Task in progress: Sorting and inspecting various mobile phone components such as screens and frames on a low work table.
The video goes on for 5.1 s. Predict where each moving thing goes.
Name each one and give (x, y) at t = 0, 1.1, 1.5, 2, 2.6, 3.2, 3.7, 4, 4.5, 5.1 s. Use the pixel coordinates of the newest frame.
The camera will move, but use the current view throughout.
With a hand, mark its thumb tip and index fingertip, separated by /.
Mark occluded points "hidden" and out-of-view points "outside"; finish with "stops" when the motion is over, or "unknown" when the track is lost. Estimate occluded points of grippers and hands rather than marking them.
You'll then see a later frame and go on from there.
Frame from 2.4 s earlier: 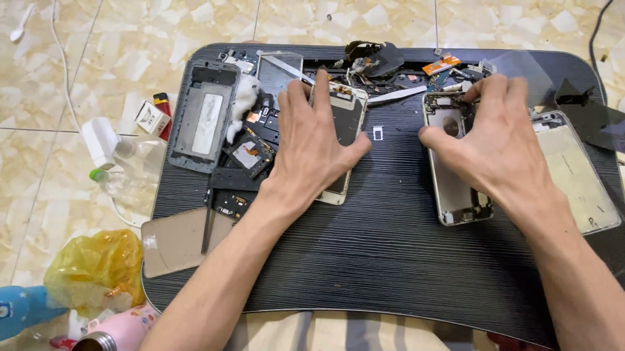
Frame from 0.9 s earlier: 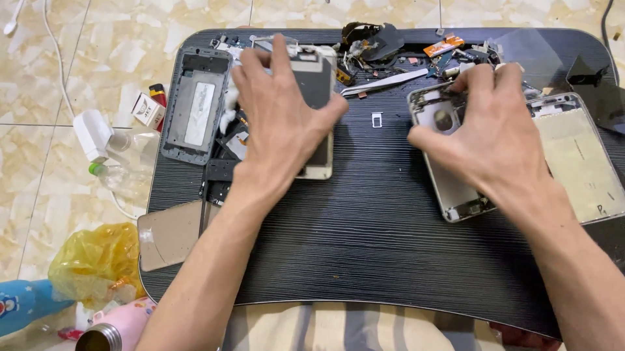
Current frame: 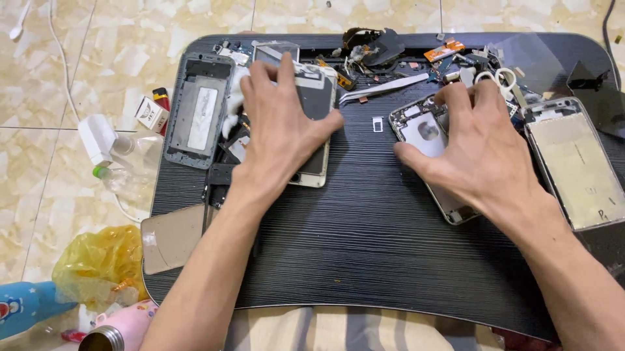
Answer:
white phone screen assembly: (309, 125) (365, 168) (371, 171) (363, 174) stops
silver phone rear housing: (444, 158) (523, 106) (517, 102) (509, 102) (496, 110) (450, 144) (438, 137) (437, 111) (445, 82) (445, 79)
left hand: (336, 111)/(291, 57) (384, 167)/(362, 99) (390, 173)/(375, 106) (460, 179)/(443, 161) (435, 164)/(437, 160) (372, 140)/(366, 140) (389, 176)/(380, 174) (387, 176)/(379, 174) (388, 170)/(380, 169) (387, 157)/(380, 156)
right hand: (402, 145)/(447, 93) (525, 59)/(507, 65) (513, 62)/(501, 65) (512, 61)/(500, 76) (491, 79)/(500, 68) (409, 137)/(462, 80) (399, 135)/(440, 76) (402, 105)/(451, 44) (414, 72)/(474, 33) (424, 103)/(443, 86)

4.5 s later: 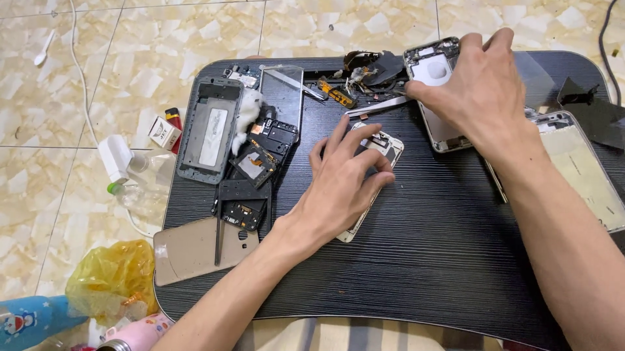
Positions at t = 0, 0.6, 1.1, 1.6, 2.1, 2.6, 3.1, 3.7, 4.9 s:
left hand: (389, 180)/(382, 179) (388, 168)/(380, 166) (443, 216)/(435, 213) (412, 176)/(403, 172) (376, 156)/(377, 150) (356, 148)/(354, 145) (370, 154)/(363, 146) (374, 135)/(364, 135) (405, 162)/(402, 136)
right hand: (413, 86)/(469, 49) (422, 115)/(440, 100) (454, 102)/(457, 98) (461, 109)/(461, 85) (470, 95)/(464, 86) (467, 94)/(459, 88) (465, 97)/(459, 91) (461, 99)/(455, 92) (470, 101)/(463, 90)

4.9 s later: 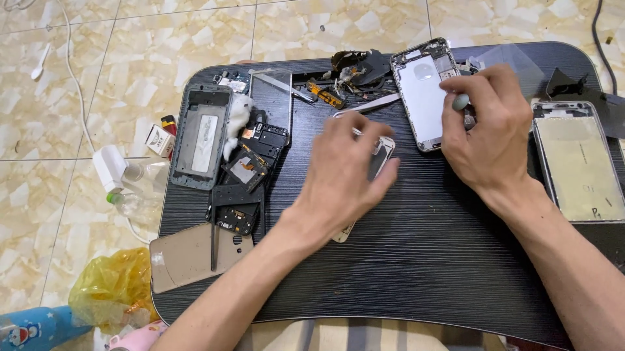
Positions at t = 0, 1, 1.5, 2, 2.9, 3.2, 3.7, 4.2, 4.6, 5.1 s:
white phone screen assembly: (352, 183) (335, 176) (337, 168) (350, 156) (359, 142) (357, 143) (360, 148) (363, 150) (360, 145) (334, 148)
gray precision screwdriver: (463, 105) (436, 108) (453, 102) (443, 102) (459, 106) (411, 118) (395, 134) (420, 103) (431, 102) (383, 82)
metal SIM ejector pin: hidden hidden hidden (351, 162) (362, 146) (361, 146) (365, 146) hidden hidden hidden
left hand: (393, 159)/(389, 133) (368, 165)/(335, 109) (370, 153)/(325, 97) (350, 113)/(340, 93) (338, 107)/(330, 75) (337, 112)/(319, 75) (341, 116)/(328, 77) (341, 117)/(329, 82) (340, 113)/(333, 103) (311, 117)/(319, 114)
right hand: (456, 95)/(448, 85) (493, 77)/(461, 88) (510, 72)/(481, 82) (465, 83)/(465, 75) (465, 102)/(484, 38) (378, 145)/(381, 128) (371, 150)/(370, 137) (394, 119)/(399, 124) (415, 107)/(425, 110) (370, 81)/(369, 85)

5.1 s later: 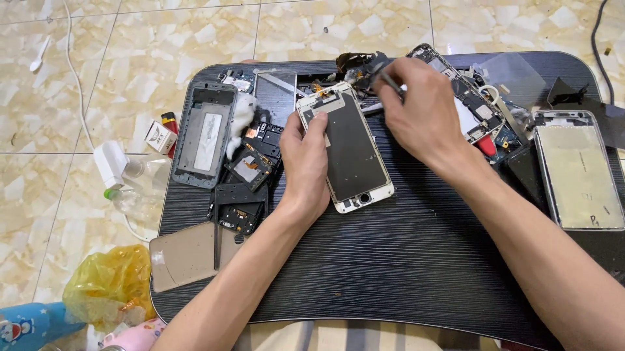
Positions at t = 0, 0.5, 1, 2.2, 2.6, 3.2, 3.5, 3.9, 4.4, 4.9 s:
white phone screen assembly: (346, 148) (384, 154) (374, 152) (367, 157) (369, 156) stops
gray precision screwdriver: (393, 85) (454, 108) (449, 117) (444, 109) (443, 109) (448, 102) stops
left hand: (320, 118)/(327, 115) (357, 118)/(367, 119) (360, 117)/(352, 103) (368, 133)/(353, 91) (371, 134)/(351, 89) (370, 133)/(348, 90) (369, 131)/(345, 91) (370, 131)/(344, 91) (371, 130)/(345, 89) (374, 134)/(345, 89)
right hand: (380, 83)/(379, 87) (461, 89)/(445, 82) (451, 120)/(479, 88) (451, 107)/(496, 62) (433, 111)/(490, 59) (439, 105)/(492, 61) (434, 105)/(490, 62) (435, 105)/(487, 63) (432, 106)/(479, 65) (433, 104)/(483, 59)

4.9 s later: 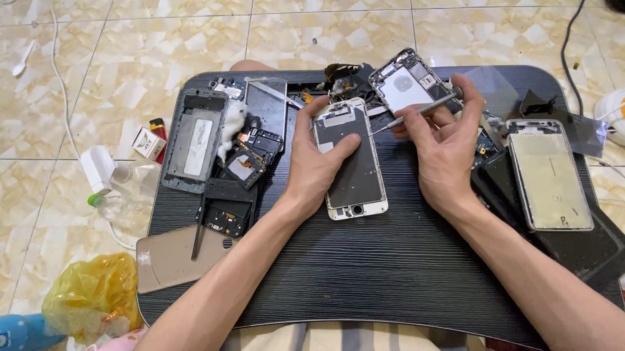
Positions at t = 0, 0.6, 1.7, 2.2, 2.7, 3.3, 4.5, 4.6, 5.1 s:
left hand: (354, 143)/(327, 100) (352, 143)/(325, 101) (353, 142)/(322, 103) (351, 140)/(320, 101) stops

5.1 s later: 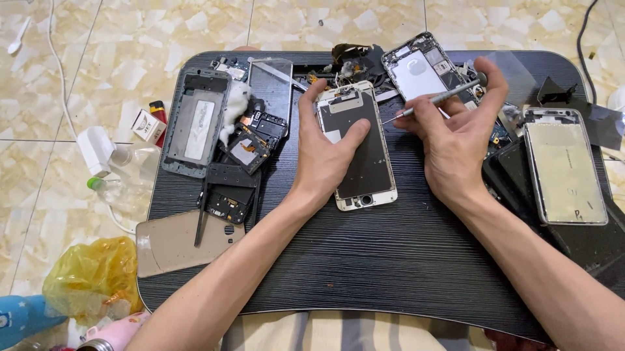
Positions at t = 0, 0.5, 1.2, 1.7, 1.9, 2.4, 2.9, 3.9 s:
white phone screen assembly: (357, 146) (356, 147) (357, 147) (357, 145) (358, 146) (357, 145) (358, 146) (353, 171)
left hand: (362, 128)/(324, 82) (362, 128)/(324, 83) (362, 129)/(324, 82) (361, 128)/(323, 81) (362, 127)/(324, 83) (362, 127)/(324, 83) (363, 127)/(325, 82) (367, 147)/(355, 110)
right hand: (417, 105)/(474, 63) (419, 103)/(473, 60) (420, 108)/(474, 58) (423, 107)/(473, 62) (425, 105)/(473, 60) (424, 104)/(471, 60) (426, 109)/(472, 63) (435, 110)/(479, 63)

